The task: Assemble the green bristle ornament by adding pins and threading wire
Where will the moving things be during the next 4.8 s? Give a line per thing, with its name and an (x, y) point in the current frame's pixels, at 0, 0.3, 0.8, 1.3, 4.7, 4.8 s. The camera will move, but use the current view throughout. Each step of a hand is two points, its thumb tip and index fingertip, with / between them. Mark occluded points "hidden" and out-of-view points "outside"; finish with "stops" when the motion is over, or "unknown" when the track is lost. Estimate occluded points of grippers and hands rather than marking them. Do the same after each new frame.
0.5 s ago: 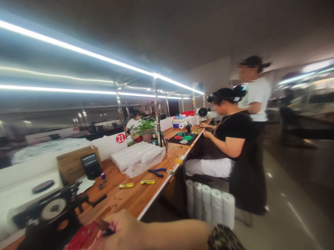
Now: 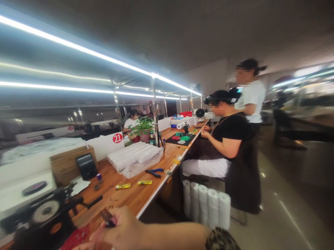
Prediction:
yellow lighter: (145, 182) (145, 182) (145, 182) (145, 182) hidden (115, 190)
pink and purple thread snips: (108, 217) (109, 217) (105, 235) (108, 230) (141, 190) (141, 190)
right hand: (84, 246)/(99, 238) (87, 240)/(98, 236) (114, 225)/(112, 242) (116, 219)/(117, 232) unknown

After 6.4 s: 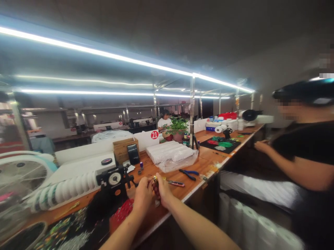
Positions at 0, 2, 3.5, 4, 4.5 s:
small bristle ornament on wire: (152, 181) (179, 241) (181, 240) (198, 236) (152, 226)
yellow lighter: (156, 181) (185, 242) (186, 241) hidden hidden
left hand: (153, 181)/(153, 186) outside (190, 247)/(191, 247) (193, 227)/(189, 234) (157, 226)/(151, 232)
right hand: (157, 174)/(154, 185) (182, 229)/(180, 243) (188, 226)/(185, 247) unknown

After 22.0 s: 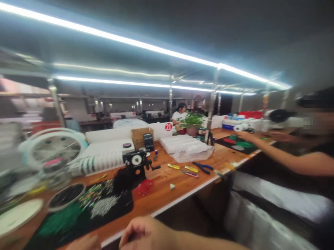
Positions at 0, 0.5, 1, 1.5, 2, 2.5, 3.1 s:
small bristle ornament on wire: hidden hidden (83, 248) (84, 243) (100, 194) (101, 170) (102, 168)

